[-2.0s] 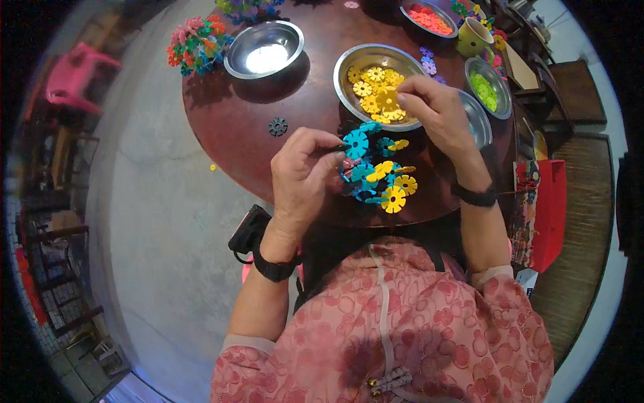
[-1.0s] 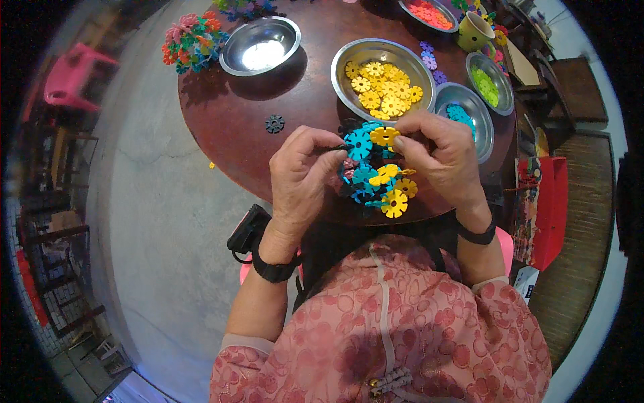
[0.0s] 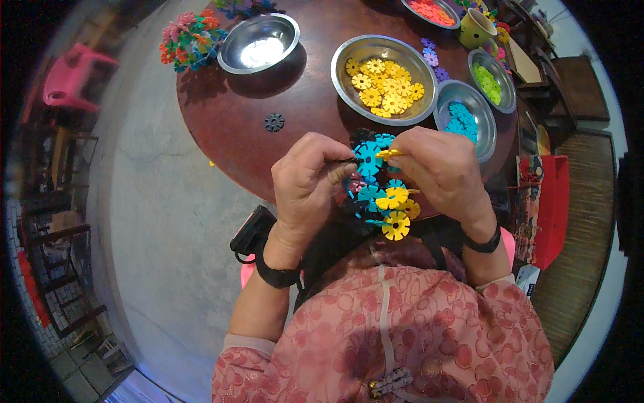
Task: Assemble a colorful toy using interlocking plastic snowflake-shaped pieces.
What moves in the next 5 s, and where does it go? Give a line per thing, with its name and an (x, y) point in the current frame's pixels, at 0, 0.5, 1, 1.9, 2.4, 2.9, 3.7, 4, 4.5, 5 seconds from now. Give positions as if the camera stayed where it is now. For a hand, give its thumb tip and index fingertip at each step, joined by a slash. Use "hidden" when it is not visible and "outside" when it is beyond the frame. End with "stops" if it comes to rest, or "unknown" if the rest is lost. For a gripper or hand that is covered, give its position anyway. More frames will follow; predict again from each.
multicolored snowflake toy assembly: (376, 185) (368, 162) (368, 172) (370, 166) (370, 168) (375, 173) (378, 180) (380, 186) (372, 164) (367, 168)
yellow snowflake piece: (387, 153) (389, 155) (381, 184) hidden hidden hidden hidden hidden hidden hidden
yellow snowflake piece: hidden hidden hidden hidden (392, 123) (386, 148) (388, 157) (385, 160) (381, 160) (383, 172)
left hand: (351, 163)/(345, 155) (334, 147)/(332, 131) (351, 165)/(350, 125) (341, 158)/(340, 135) (338, 157)/(332, 141) (345, 157)/(343, 146) (349, 165)/(347, 158) (349, 160)/(350, 157) (333, 146)/(330, 122) (328, 147)/(330, 136)
right hand: (395, 160)/(399, 150) (403, 157)/(410, 153) (398, 182)/(395, 176) (383, 98)/(384, 85) (404, 126)/(402, 115) (394, 149)/(398, 138) (392, 159)/(402, 151) (393, 161)/(396, 153) (399, 158)/(401, 154) (413, 88)/(409, 77)

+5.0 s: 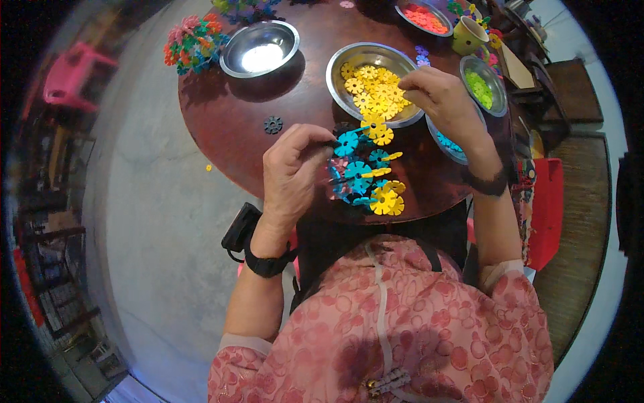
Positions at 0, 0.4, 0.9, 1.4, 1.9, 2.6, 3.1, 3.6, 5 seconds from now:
multicolored snowflake toy assembly: (362, 168) (362, 172) (361, 168) (369, 172) (367, 177) (363, 183) (340, 159) (350, 167) (378, 179)
yellow snowflake piece: (377, 172) (374, 178) (387, 176) (395, 186) (392, 194) (384, 201) hidden hidden hidden
yellow snowflake piece: hidden hidden (391, 102) (390, 146) (384, 155) (377, 157) hidden hidden hidden
steel bowl of yellow pieces: (376, 85) (376, 85) (376, 85) (376, 85) (376, 85) (376, 85) (376, 85) (376, 85) (348, 35)
left hand: (325, 148)/(328, 138) (323, 154)/(325, 143) (331, 152)/(331, 142) (344, 157)/(339, 144) (340, 158)/(336, 149) (338, 160)/(339, 151) (307, 140)/(302, 133) (318, 155)/(317, 153) (322, 58)/(326, 59)
right hand: (407, 93)/(403, 83) (385, 103)/(380, 90) (401, 109)/(407, 102) (399, 149)/(400, 135) (390, 159)/(396, 150) (388, 162)/(392, 151) (463, 165)/(461, 147) (423, 205)/(422, 192) (424, 200)/(422, 186)

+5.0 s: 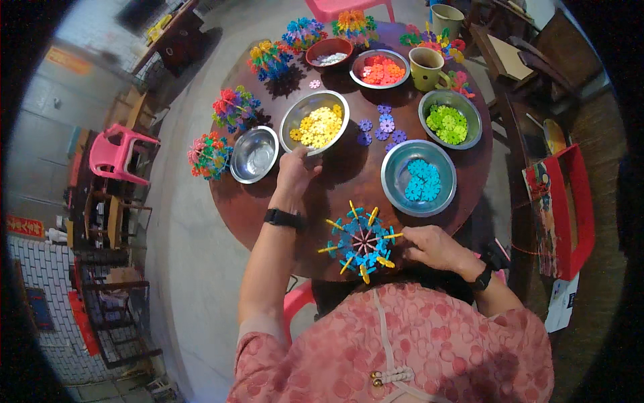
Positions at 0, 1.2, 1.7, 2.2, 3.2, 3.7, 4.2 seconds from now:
multicolored snowflake toy assembly: (362, 241) (365, 244) (366, 236) (355, 219) (350, 217) (348, 210) (348, 210)
steel bowl of yellow pieces: (315, 123) (296, 105) stops
right hand: (407, 250)/(404, 239) (393, 266)/(397, 204) (379, 259)/(375, 202) (362, 236)/(361, 181) (376, 238)/(369, 186) (422, 193)/(414, 167) (398, 131)/(393, 121)

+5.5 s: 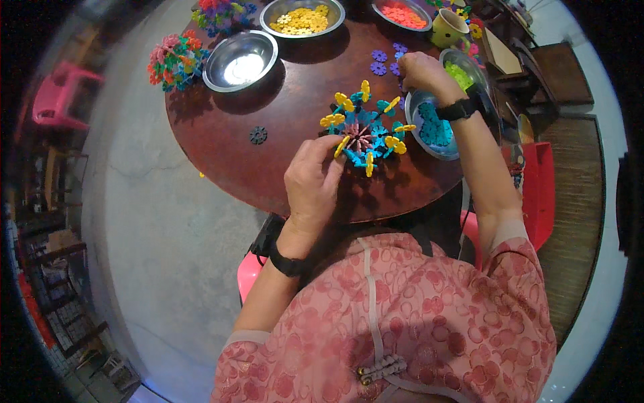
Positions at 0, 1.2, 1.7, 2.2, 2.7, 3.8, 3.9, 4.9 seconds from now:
multicolored snowflake toy assembly: (360, 133) (348, 129) (350, 130) (347, 129) (335, 124) (338, 146) (339, 148) (337, 139)
purple snowflake piece: hidden hidden hidden (386, 90) (356, 127) (335, 111) (332, 119) (343, 143)
left hand: (338, 154)/(337, 138) (335, 165)/(327, 152) (335, 164)/(337, 151) (321, 161)/(322, 152) (312, 158)/(308, 142) (317, 160)/(316, 145) (317, 159)/(318, 147) (320, 174)/(327, 160)
right hand: (407, 83)/(406, 70) (399, 89)/(402, 74) (400, 93)/(395, 79) (400, 92)/(406, 82) (370, 128)/(370, 113) (348, 102)/(345, 96) (346, 110)/(342, 105) (350, 132)/(348, 122)

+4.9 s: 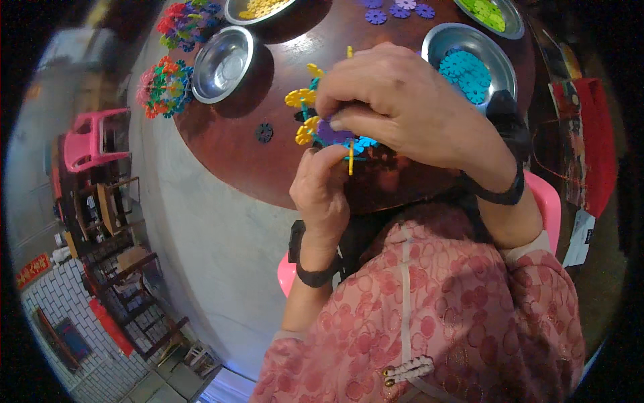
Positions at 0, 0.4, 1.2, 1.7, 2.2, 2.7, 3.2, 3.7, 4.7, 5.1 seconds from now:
multicolored snowflake toy assembly: (337, 121) (346, 114) (369, 110) (388, 112) (400, 118) (401, 117) (393, 114) (377, 115) (369, 106) (356, 112)
purple snowflake piece: (334, 131) (361, 141) (390, 145) (410, 141) (416, 150) (422, 158) (412, 160) (395, 157) (381, 146) (372, 149)
left hand: (337, 161)/(338, 144) (347, 157)/(351, 146) (373, 156)/(377, 140) (391, 165)/(395, 151) (397, 176)/(395, 159) (397, 174)/(395, 159) (387, 164)/(388, 151) (380, 161)/(383, 147) (372, 156)/(370, 143) (343, 155)/(331, 147)
right hand: (339, 114)/(334, 102) (378, 133)/(371, 118) (403, 143)/(397, 129) (427, 141)/(417, 129) (424, 146)/(417, 139) (437, 156)/(428, 146) (427, 159)/(417, 148) (410, 155)/(401, 145) (397, 138)/(391, 130) (385, 140)/(378, 126)

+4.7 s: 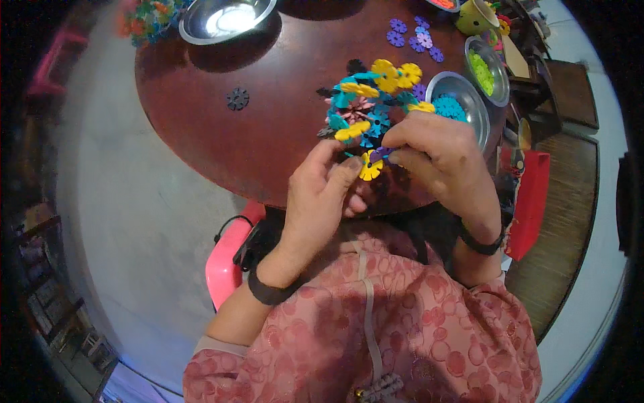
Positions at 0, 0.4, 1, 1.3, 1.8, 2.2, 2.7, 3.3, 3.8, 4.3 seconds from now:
multicolored snowflake toy assembly: (369, 113) (365, 113) (350, 105) (347, 104) (338, 103) (319, 115) (314, 118) (312, 123) (318, 134) (341, 123)
purple snowflake piece: (379, 154) (371, 154) (373, 132) (374, 128) (346, 124) (331, 125) (330, 125) (327, 128) (335, 148) (361, 145)
purple snowflake piece: (395, 38) (395, 38) (392, 37) (393, 41) (403, 37) (315, 98) (310, 105) (303, 106) (309, 122) (322, 124)
left hand: (356, 161)/(352, 149) (326, 151)/(322, 139) (325, 140)/(309, 121) (325, 138)/(317, 119) (308, 134)/(307, 121) (306, 132)/(306, 120) (302, 133)/(299, 113) (300, 130)/(290, 123) (302, 136)/(299, 132) (290, 136)/(269, 115)
right hand: (398, 151)/(397, 142) (387, 150)/(386, 134) (395, 36)/(396, 22) (393, 40)/(397, 24) (417, 33)/(417, 24) (335, 80)/(324, 68) (324, 80)/(314, 73) (321, 87)/(315, 80) (324, 101)/(319, 95) (342, 111)/(331, 98)

